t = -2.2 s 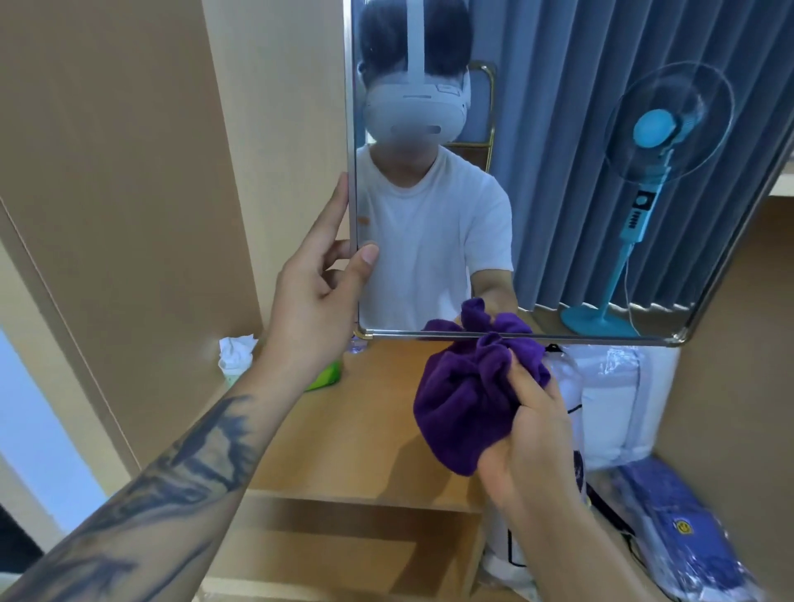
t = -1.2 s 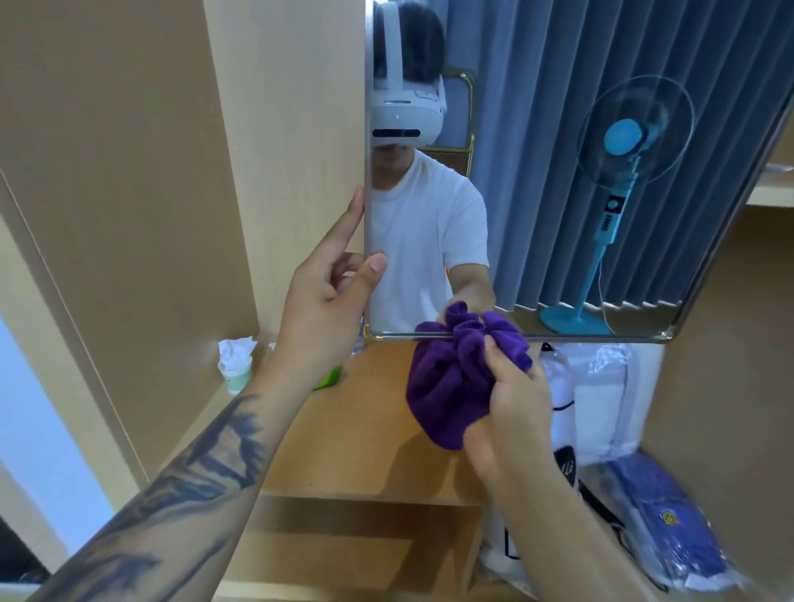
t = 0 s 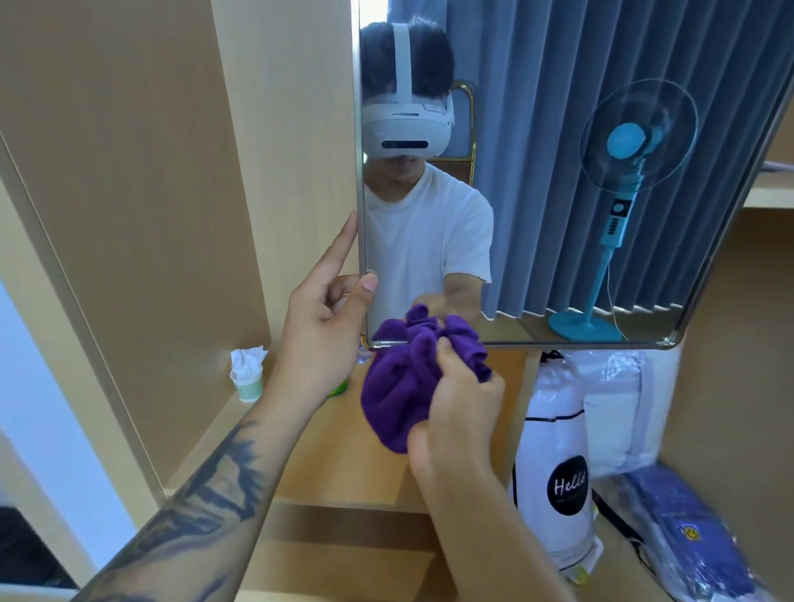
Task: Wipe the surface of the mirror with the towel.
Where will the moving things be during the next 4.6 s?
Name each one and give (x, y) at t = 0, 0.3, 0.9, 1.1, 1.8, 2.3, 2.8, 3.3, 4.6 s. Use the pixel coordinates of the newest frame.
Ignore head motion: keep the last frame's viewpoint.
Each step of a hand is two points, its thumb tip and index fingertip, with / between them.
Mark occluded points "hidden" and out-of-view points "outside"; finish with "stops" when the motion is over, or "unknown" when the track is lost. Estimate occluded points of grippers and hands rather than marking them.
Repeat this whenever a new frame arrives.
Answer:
purple towel: (412, 387) (368, 407) (643, 391) (593, 382) (613, 381) (537, 379) (666, 371) (548, 376) (744, 286)
left hand: (367, 275)/(347, 214) (366, 278)/(346, 215) (426, 315)/(357, 247) (438, 321)/(356, 241) unknown
right hand: (432, 340)/(450, 339) (379, 355)/(394, 355) (663, 357)/(669, 350) (616, 346)/(612, 330) (635, 344)/(638, 335) (554, 343)/(578, 350) (682, 347)/(687, 351) (557, 344)/(573, 348) (737, 255)/(775, 253)

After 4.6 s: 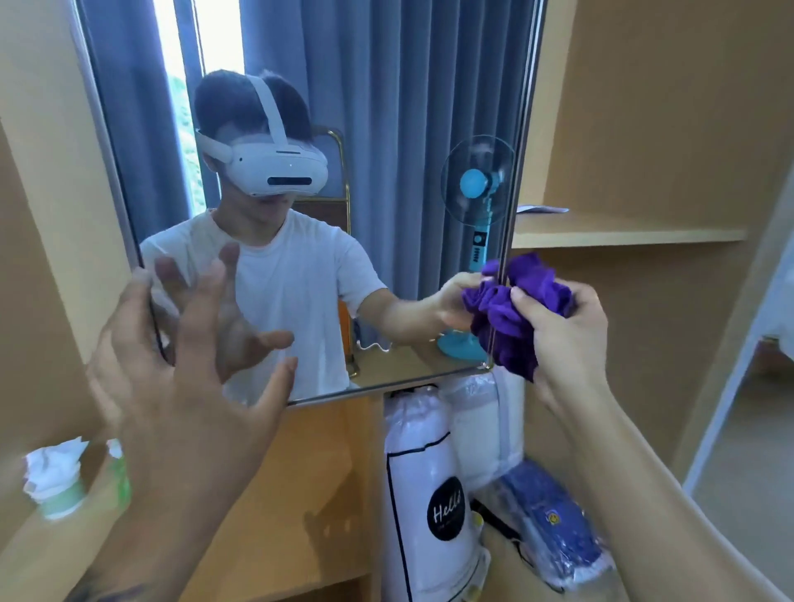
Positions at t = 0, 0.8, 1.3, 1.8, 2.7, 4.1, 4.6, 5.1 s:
purple towel: (521, 313) (512, 298) (536, 192) (501, 342) (505, 319) (523, 192) (545, 27) (516, 199)
left hand: (285, 349)/(211, 268) (411, 317)/(409, 209) (413, 318)/(402, 213) (410, 315)/(405, 208) (412, 314)/(402, 208) (449, 156)/(462, 8) stops
right hand: (512, 289)/(536, 285) (491, 293)/(517, 273) (512, 173)/(535, 146) (479, 337)/(505, 320) (499, 307)/(515, 288) (516, 170)/(520, 151) outside (501, 178)/(519, 155)

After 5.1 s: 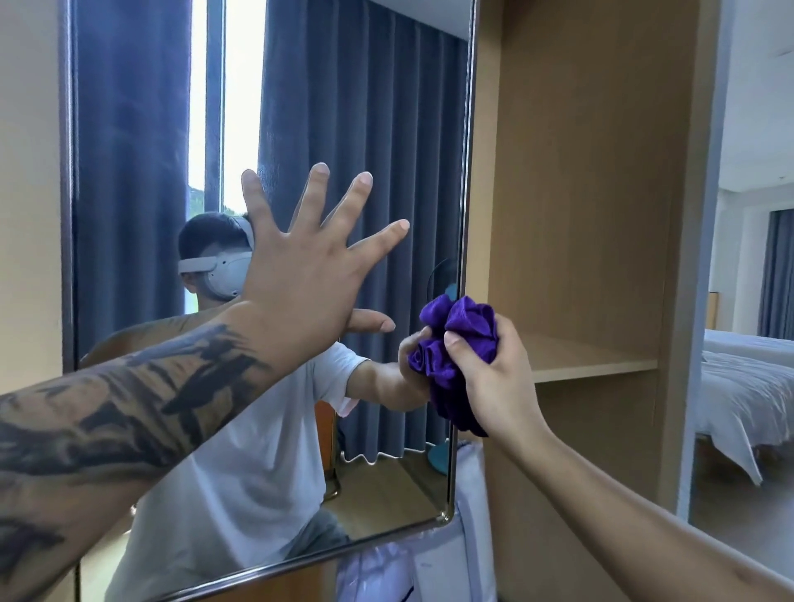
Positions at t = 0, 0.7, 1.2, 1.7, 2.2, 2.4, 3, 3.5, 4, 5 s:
purple towel: (462, 355) (463, 302) (466, 257) (467, 251) (473, 105) (481, 15) (470, 164) outside (468, 132) (468, 81)
left hand: (402, 319)/(406, 211) (402, 320)/(406, 212) (406, 269)/(403, 177) (418, 170)/(418, 55) (415, 144)/(408, 47) (388, 130)/(404, 36) (408, 64)/outside (393, 59)/outside (408, 67)/outside (407, 66)/outside
right hand: (447, 335)/(461, 319) (446, 277)/(458, 262) (457, 233)/(466, 213) (463, 245)/(460, 228) (475, 100)/(472, 85) (481, 16)/outside (468, 167)/(464, 161) outside (473, 139)/(453, 119) (473, 87)/(460, 72)

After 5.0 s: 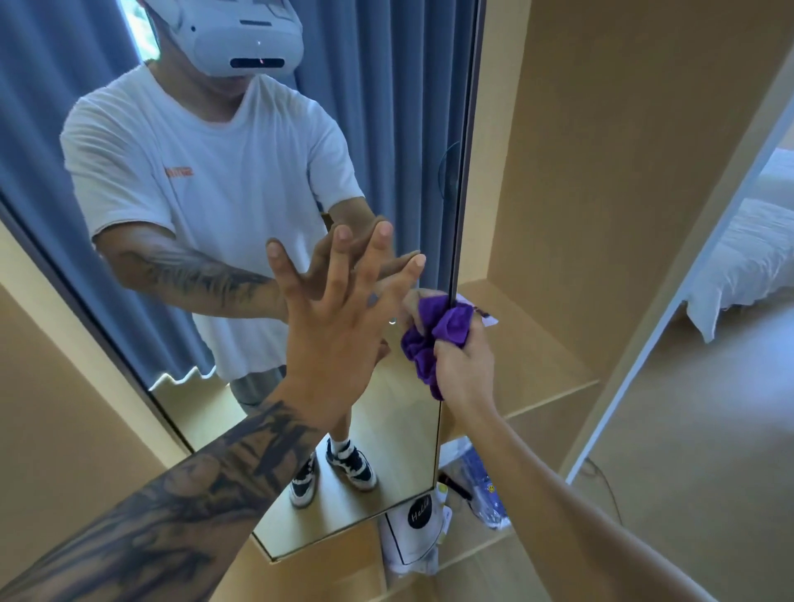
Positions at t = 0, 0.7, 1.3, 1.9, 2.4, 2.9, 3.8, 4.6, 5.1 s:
purple towel: (443, 341) (465, 183) (459, 328) (469, 138) (455, 269) (474, 53) (470, 128) (455, 271) (472, 87)
left hand: (392, 326)/(413, 250) (414, 319)/(411, 249) (383, 333)/(411, 247) (387, 181)/(386, 19) (394, 172)/(390, 14) (392, 164)/(386, 16) (390, 169)/(386, 20) (391, 169)/(389, 15) (388, 172)/(385, 21)
right hand: (447, 345)/(437, 331) (470, 181)/(449, 148) (467, 331)/(442, 310) (478, 146)/(451, 117) (465, 271)/(446, 253) (472, 76)/(457, 8) (473, 138)/(447, 98) (461, 281)/(439, 241) (455, 95)/(457, 38)

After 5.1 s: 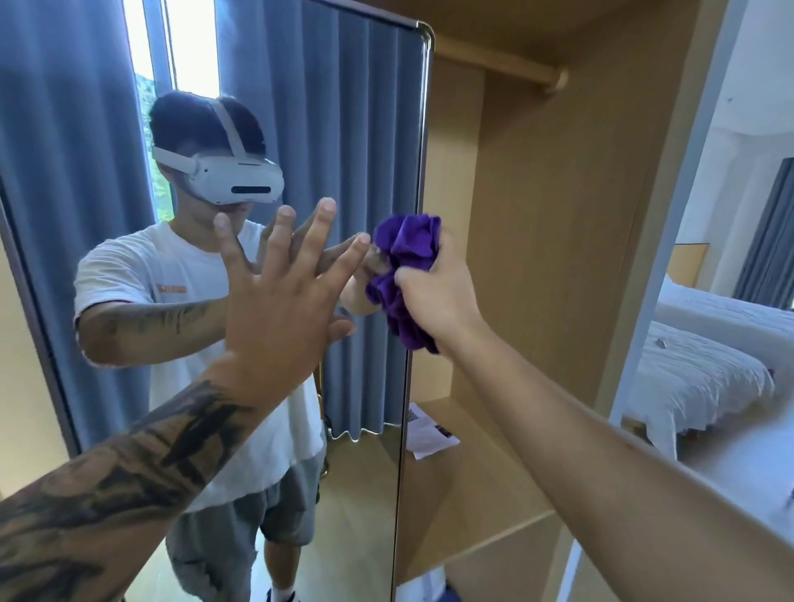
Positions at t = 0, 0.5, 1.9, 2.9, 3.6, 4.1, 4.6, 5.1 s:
purple towel: (409, 271) (401, 416) (418, 175) (416, 149) (413, 164) (404, 266) (408, 235) (408, 215)
left hand: (350, 318)/(353, 230) (349, 321)/(355, 229) (340, 274)/(338, 213) (367, 231)/(377, 129) (360, 233)/(366, 134) (358, 234)/(363, 136) (362, 231)/(370, 132) (365, 234)/(369, 136)
right hand: (397, 276)/(400, 241) (405, 420)/(392, 385) (420, 171)/(412, 135) (416, 142)/(404, 109) (409, 145)/(399, 131) (400, 275)/(391, 255) (412, 223)/(395, 201) (407, 211)/(393, 184)

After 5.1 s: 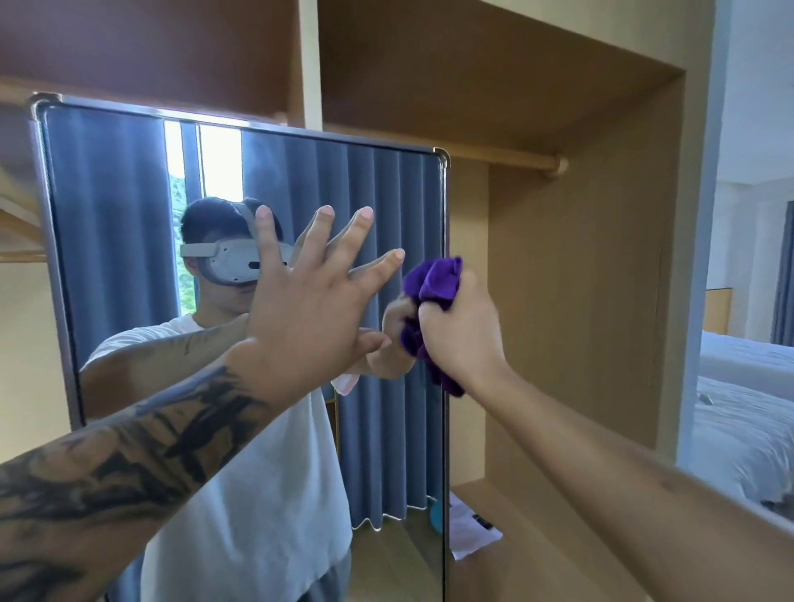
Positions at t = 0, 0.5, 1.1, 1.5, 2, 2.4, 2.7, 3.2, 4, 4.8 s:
purple towel: (435, 313) (439, 388) (417, 171) (390, 157) (412, 169) (380, 158) (405, 169) (407, 174) (409, 175) (163, 197)
left hand: (395, 335)/(395, 245) (398, 333)/(399, 241) (364, 257)/(350, 174) (345, 218)/(253, 126) (343, 220)/(256, 139) (335, 222)/(253, 129) (335, 223)/(257, 127) (337, 223)/(256, 118) (336, 222)/(260, 119) (8, 233)/(66, 220)
right hand: (434, 309)/(419, 285) (443, 375)/(429, 357) (410, 186)/(390, 136) (343, 188)/(332, 126) (409, 179)/(396, 138) (335, 174)/(331, 139) (393, 176)/(383, 138) (400, 178)/(397, 137) (404, 184)/(395, 135) (98, 283)/(72, 187)

